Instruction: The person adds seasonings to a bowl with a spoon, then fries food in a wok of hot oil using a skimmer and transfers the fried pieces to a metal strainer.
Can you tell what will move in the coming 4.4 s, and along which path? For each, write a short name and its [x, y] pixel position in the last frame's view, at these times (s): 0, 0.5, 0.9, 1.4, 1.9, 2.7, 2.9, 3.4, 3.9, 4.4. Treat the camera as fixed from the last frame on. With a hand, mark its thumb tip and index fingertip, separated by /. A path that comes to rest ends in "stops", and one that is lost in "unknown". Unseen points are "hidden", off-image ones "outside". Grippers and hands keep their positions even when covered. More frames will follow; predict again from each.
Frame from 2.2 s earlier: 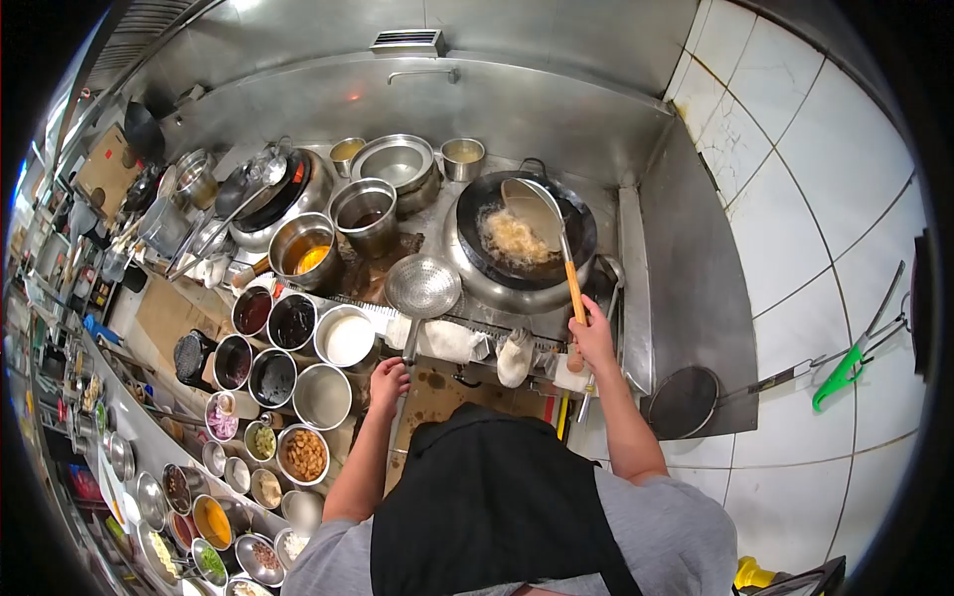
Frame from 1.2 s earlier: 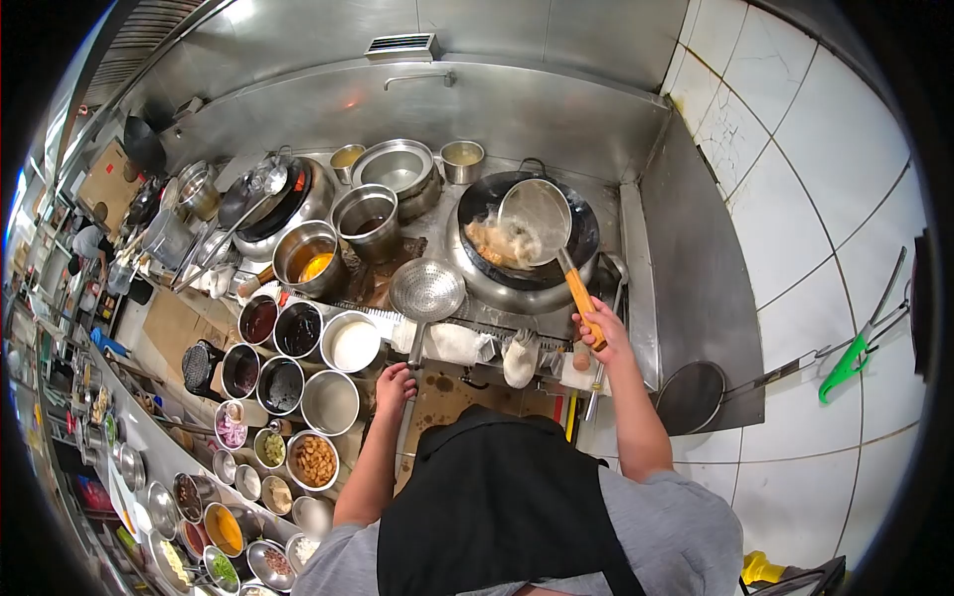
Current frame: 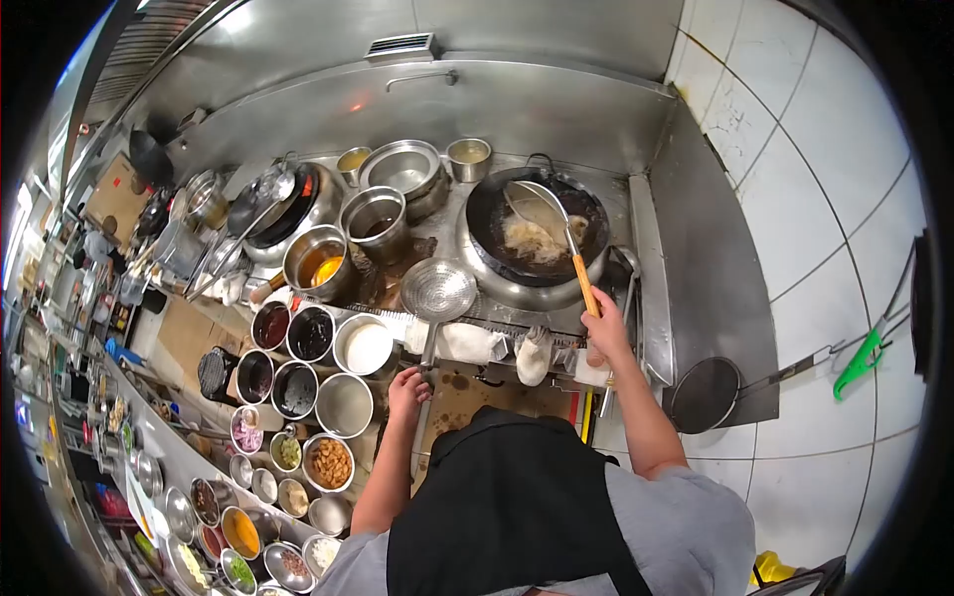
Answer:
mesh skimmer with wooden handle: [547, 221] [549, 200] [527, 213] [570, 199] [553, 218] [574, 209] [563, 200] [532, 196] [537, 224] [554, 234]
left hand: [418, 375]/[416, 368] [420, 370]/[420, 364] [420, 372]/[420, 366] [420, 372]/[419, 367] [420, 372]/[419, 365] [422, 365]/[421, 359] [420, 367]/[419, 361] [421, 367]/[421, 362] [430, 363]/[427, 357] [517, 346]/[523, 348]
right hand: [584, 315]/[592, 291] [581, 288]/[589, 267] [568, 308]/[575, 283] [597, 296]/[606, 274] [587, 291]/[586, 279] [596, 310]/[606, 287] [591, 301]/[603, 276] [569, 302]/[577, 276] [590, 319]/[588, 294] [588, 352]/[603, 328]

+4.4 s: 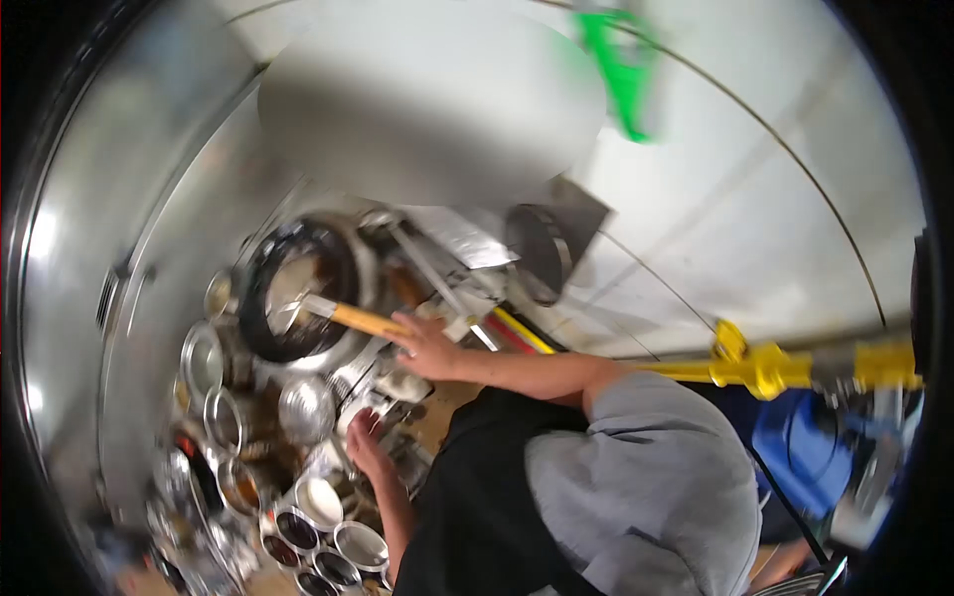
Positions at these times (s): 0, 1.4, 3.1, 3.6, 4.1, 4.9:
mesh skimmer with wooden handle: [295, 302] [310, 312] [310, 312] [310, 312] [287, 310] [288, 233]
left hand: [354, 421]/[364, 410] [694, 524]/[715, 479] [658, 473]/[653, 467] [563, 495]/[566, 460] [366, 458]/[370, 450] [354, 468]/[344, 465]
right hand: [401, 357]/[385, 331] [692, 455]/[673, 440] [681, 475]/[679, 469] [561, 505]/[560, 469] [386, 392]/[364, 359] [368, 268]/[345, 245]

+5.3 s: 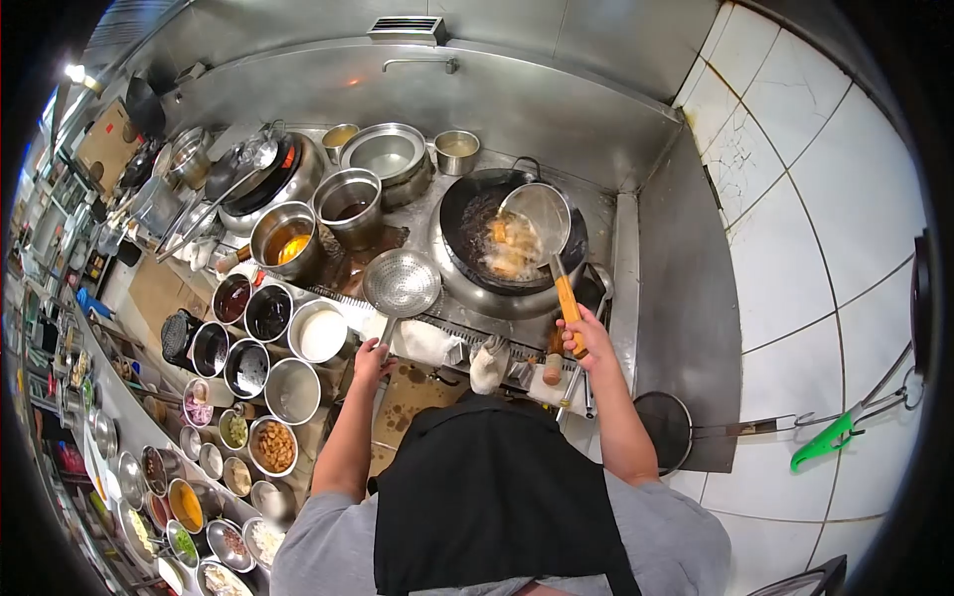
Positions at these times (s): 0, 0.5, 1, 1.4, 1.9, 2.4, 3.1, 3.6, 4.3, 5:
mesh skimmer with wooden handle: [540, 231] [521, 230] [525, 228] [518, 222] [520, 217] [517, 198] [547, 213] [520, 209] [526, 226] [537, 221]
left hand: [385, 347]/[378, 340] [381, 348]/[380, 344] [379, 346]/[379, 343] [379, 346]/[379, 343] [380, 346]/[380, 342] [379, 346]/[380, 343] [359, 347]/[363, 346] [361, 338]/[362, 338] [366, 341]/[365, 338] [370, 344]/[370, 342]
right hand: [570, 326]/[572, 302] [561, 341]/[567, 310] [565, 348]/[574, 313] [561, 351]/[570, 315] [556, 340]/[564, 305] [546, 307]/[556, 275] [575, 336]/[586, 302] [559, 331]/[570, 298] [568, 342]/[576, 311] [564, 337]/[577, 308]

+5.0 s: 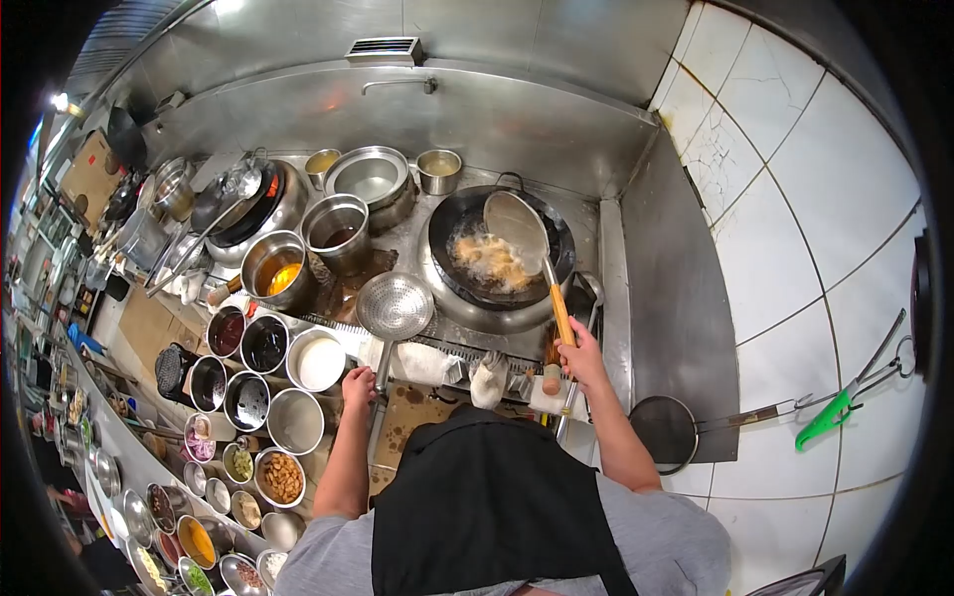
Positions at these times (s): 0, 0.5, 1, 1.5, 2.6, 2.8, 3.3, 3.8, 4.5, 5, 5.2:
mesh skimmer with wooden handle: [525, 235] [515, 233] [509, 221] [492, 218] [530, 240] [551, 222] [529, 235] [516, 240] [512, 211] [495, 229] [520, 215]
right hand: [562, 348]/[572, 318] [559, 350]/[567, 318] [544, 333]/[552, 301] [534, 332]/[540, 299] [585, 353]/[588, 321] [583, 335]/[592, 306] [561, 319]/[560, 300] [561, 331]/[559, 308] [551, 325]/[557, 292] [534, 346]/[540, 315] [553, 327]/[560, 297]

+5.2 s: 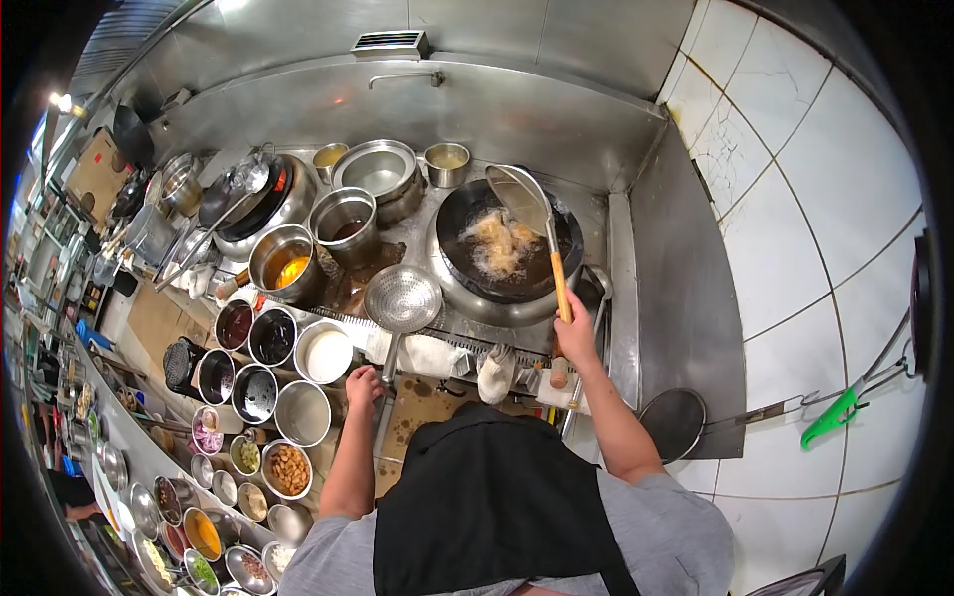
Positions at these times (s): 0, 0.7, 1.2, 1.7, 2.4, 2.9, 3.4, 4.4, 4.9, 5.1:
mesh skimmer with wooden handle: [528, 207] [514, 226] [529, 231] [535, 213] [529, 227] [525, 227] [538, 208] [522, 236] [515, 219] [495, 223]
right hand: [561, 320]/[567, 290] [562, 310]/[561, 288] [580, 331]/[583, 305] [575, 323]/[582, 292] [570, 346]/[578, 315] [563, 344]/[571, 314] [567, 322]/[574, 293] [572, 331]/[574, 307] [564, 337]/[570, 305] [549, 346]/[555, 312]

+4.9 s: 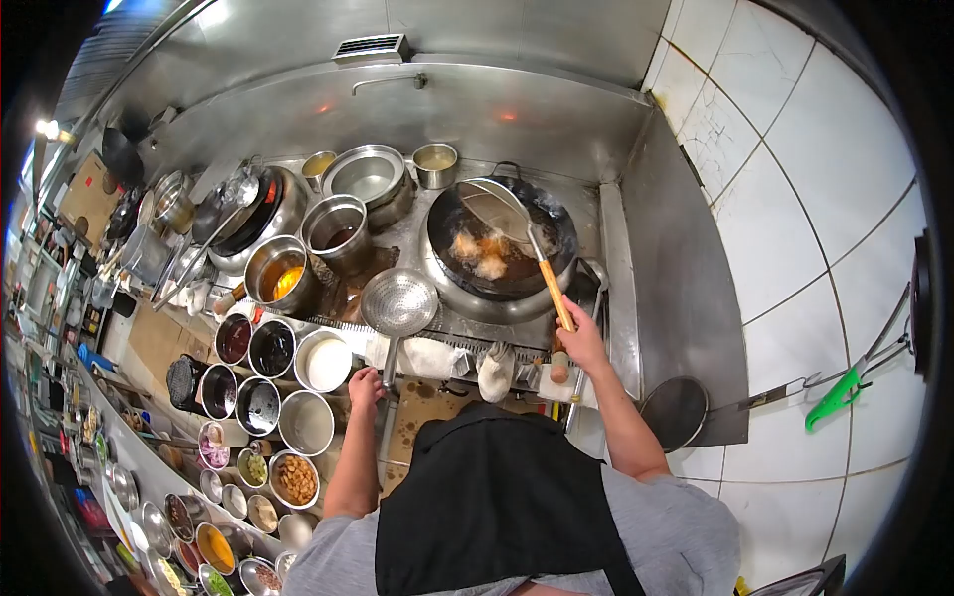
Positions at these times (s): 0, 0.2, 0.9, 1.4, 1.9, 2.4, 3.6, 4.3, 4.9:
mesh skimmer with wooden handle: [504, 216] [484, 222] [561, 207] [517, 237] [508, 240] [513, 220] [527, 200] [514, 209] [530, 209]
left hand: [374, 370]/[374, 368] [374, 370]/[375, 367] [371, 380]/[370, 378] [375, 373]/[375, 370] [376, 373]/[376, 370] [371, 377]/[371, 374] [368, 384]/[357, 393] [370, 379]/[358, 386] [360, 382]/[363, 376]
right hand: [560, 332]/[565, 299] [546, 342]/[550, 307] [586, 309]/[595, 280] [560, 321]/[557, 302] [557, 331]/[558, 308] [559, 332]/[565, 300] [562, 311]/[569, 281] [553, 317]/[561, 289] [559, 296]/[566, 272]

